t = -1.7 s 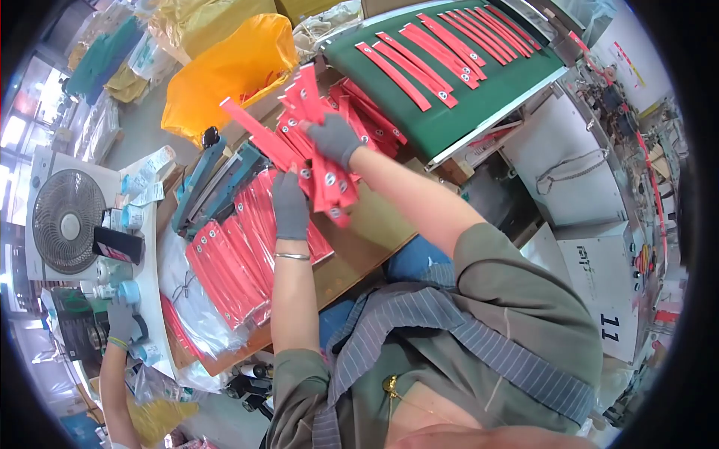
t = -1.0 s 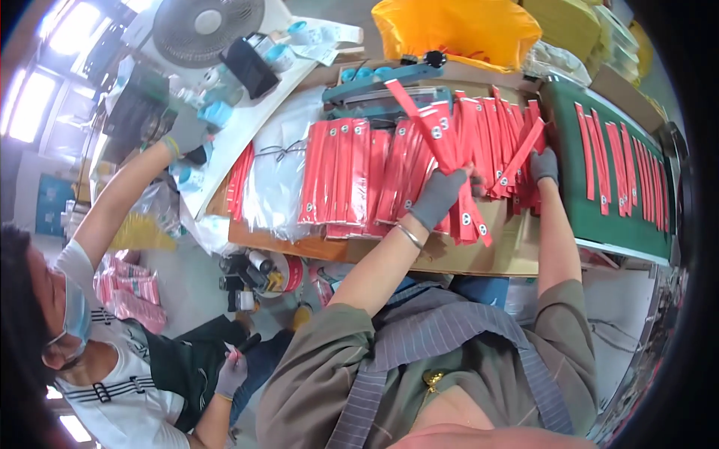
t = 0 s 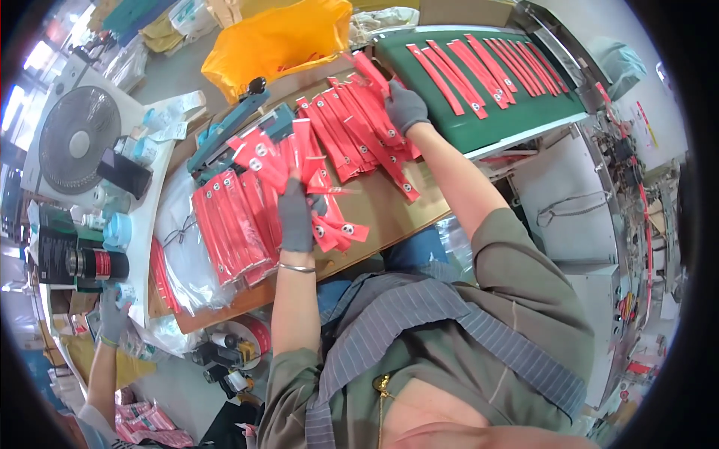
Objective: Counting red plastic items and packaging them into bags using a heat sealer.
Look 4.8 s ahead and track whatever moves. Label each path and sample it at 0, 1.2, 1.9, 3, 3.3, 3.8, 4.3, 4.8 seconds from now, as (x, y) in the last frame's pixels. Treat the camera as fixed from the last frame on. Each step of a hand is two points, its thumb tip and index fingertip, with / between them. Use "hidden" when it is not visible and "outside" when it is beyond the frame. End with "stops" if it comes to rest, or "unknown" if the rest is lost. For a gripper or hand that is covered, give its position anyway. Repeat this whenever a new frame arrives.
fanned bunch of red sleeves: (301, 185) (357, 222) (313, 244) (283, 217) (278, 206) (270, 201) (222, 157) (275, 96)
left hand: (291, 167)/(308, 185) (367, 245)/(341, 230) (335, 238)/(332, 232) (296, 205)/(300, 210) (281, 193)/(299, 193) (277, 180)/(286, 194) (233, 147)/(242, 156) (294, 90)/(299, 98)
right hand: (384, 91)/(391, 89) (427, 227)/(441, 225) (387, 208)/(392, 198) (387, 107)/(389, 101) (313, 221)/(306, 205) (435, 64)/(458, 41) (381, 106)/(388, 109) (383, 107)/(387, 113)

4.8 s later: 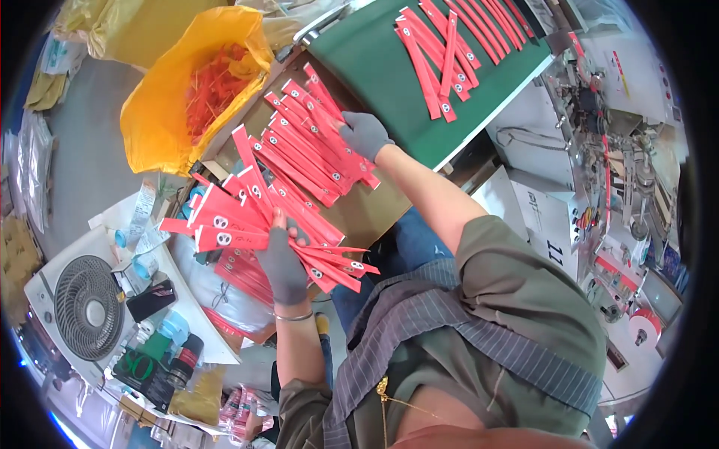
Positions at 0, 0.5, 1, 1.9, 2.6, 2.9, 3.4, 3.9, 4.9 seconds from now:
fanned bunch of red sleeves: (264, 230) (235, 136) hidden hidden hidden hidden hidden hidden hidden
pile of red chopstick packets: (312, 144) (312, 144) (309, 143) (310, 153) (324, 135) (313, 149) (304, 144) (314, 162) (312, 153)
small bunch of red sleeves: hidden hidden hidden (278, 182) (294, 159) (235, 142) (220, 94) stops
left hand: (275, 213)/(283, 217) (222, 112)/(246, 114) (307, 171)/(293, 178) (290, 178)/(289, 177) (313, 147)/(323, 146) (222, 120)/(239, 123) (289, 162)/(302, 160) (297, 147)/(297, 159) (288, 165)/(285, 164)
right hand: (339, 123)/(342, 121) (375, 175)/(374, 149) (333, 135)/(359, 113) (333, 135)/(339, 133) (336, 142)/(344, 154) (335, 146)/(346, 155) (320, 163)/(324, 164) (300, 158)/(312, 146) (296, 146)/(301, 136)

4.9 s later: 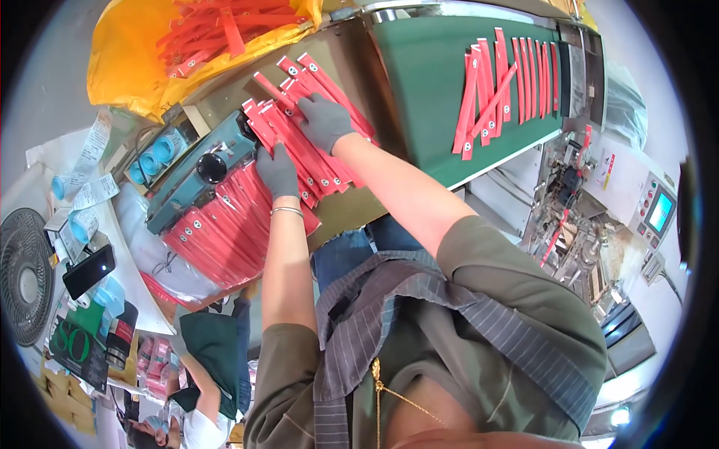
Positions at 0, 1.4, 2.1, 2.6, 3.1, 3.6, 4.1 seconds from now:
batch of red chopstick sleeves: (500, 90) (491, 81) (455, 78) (352, 84) hidden hidden hidden
pile of red chopstick packets: (309, 132) (345, 149) (345, 149) (345, 149) (345, 149) (345, 149) hidden
left hand: (279, 137)/(273, 133) (301, 158)/(287, 150) (471, 99)/(455, 74) (369, 60)/(364, 53) (240, 18)/(247, 20) (424, 96)/(417, 100) (509, 193)/(499, 188)
right hand: (295, 119)/(304, 109) (536, 111)/(548, 111) (470, 141)/(473, 115) (499, 198)/(498, 191) (492, 217)/(490, 210) (538, 228)/(536, 224) (552, 203)/(551, 198)

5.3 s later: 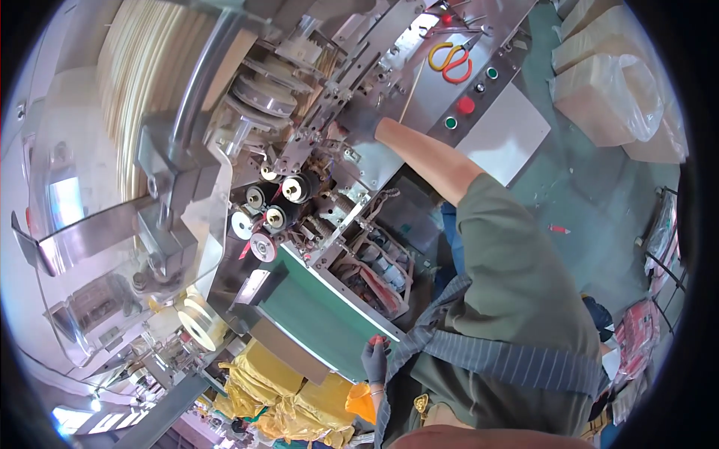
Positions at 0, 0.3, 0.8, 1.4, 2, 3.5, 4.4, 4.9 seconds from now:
thin wooden chopstick: hidden hidden hidden (342, 309) (353, 338) hidden hidden hidden
left hand: (375, 339)/(378, 336) (382, 337)/(383, 334) (372, 329)/(373, 325) (334, 303)/(349, 297) (343, 332)/(354, 327) (390, 387)/(391, 387) (421, 357)/(427, 369) (410, 369)/(412, 366)
right hand: (328, 120)/(329, 122) (329, 109)/(332, 115) (320, 126)/(326, 140) (363, 324)/(368, 327) (354, 138)/(342, 130) (366, 348)/(354, 347) (367, 354)/(342, 350) (362, 363)/(361, 345)

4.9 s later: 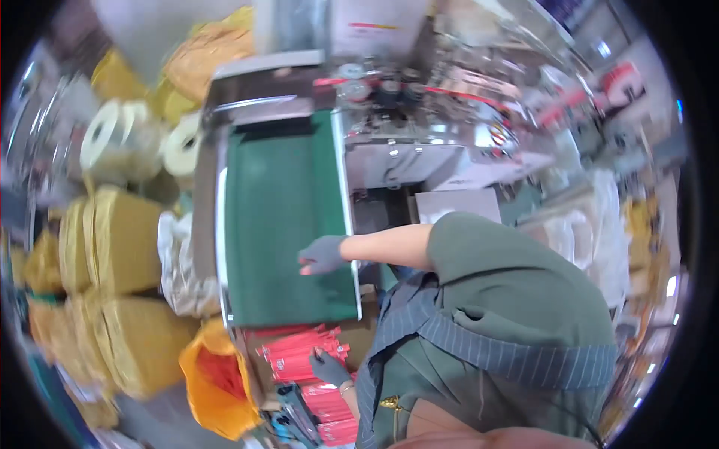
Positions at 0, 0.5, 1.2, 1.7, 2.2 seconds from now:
left hand: (316, 347)/(315, 347) (423, 176)/(418, 177) (445, 133)/(445, 143) (432, 102)/(439, 105) (424, 105)/(421, 104)
right hand: (308, 272)/(309, 259) (477, 163)/(480, 152) (476, 160)/(474, 149) (486, 179)/(490, 167) (482, 179)/(481, 163)

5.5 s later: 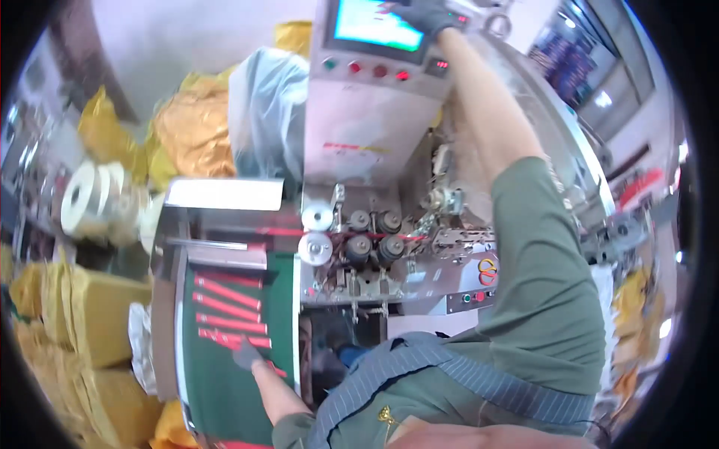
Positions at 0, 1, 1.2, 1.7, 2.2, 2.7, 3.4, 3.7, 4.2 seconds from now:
pile of red chopstick packets: hidden (248, 445) (248, 445) (248, 445) (248, 445) (248, 445) (248, 445) (248, 445) (238, 426)
single red chopstick packet: (249, 355) (302, 411) outside hidden hidden hidden hidden hidden hidden
few red chopstick packets: hidden (243, 268) (243, 268) (243, 268) (243, 268) (243, 268) (243, 268) (203, 319) (217, 345)
left hand: (242, 333)/(241, 344) (295, 410)/(302, 406) outside/(276, 445) outside outside outside outside outside (250, 440)/(236, 447)
right hand: (386, 16)/outside (380, 59)/(380, 46) (324, 225)/(319, 213) outside/(272, 445) (328, 441)/(314, 446) (327, 447)/(310, 447) outside/(299, 446) (240, 419)/(235, 406) (235, 400)/(228, 389)

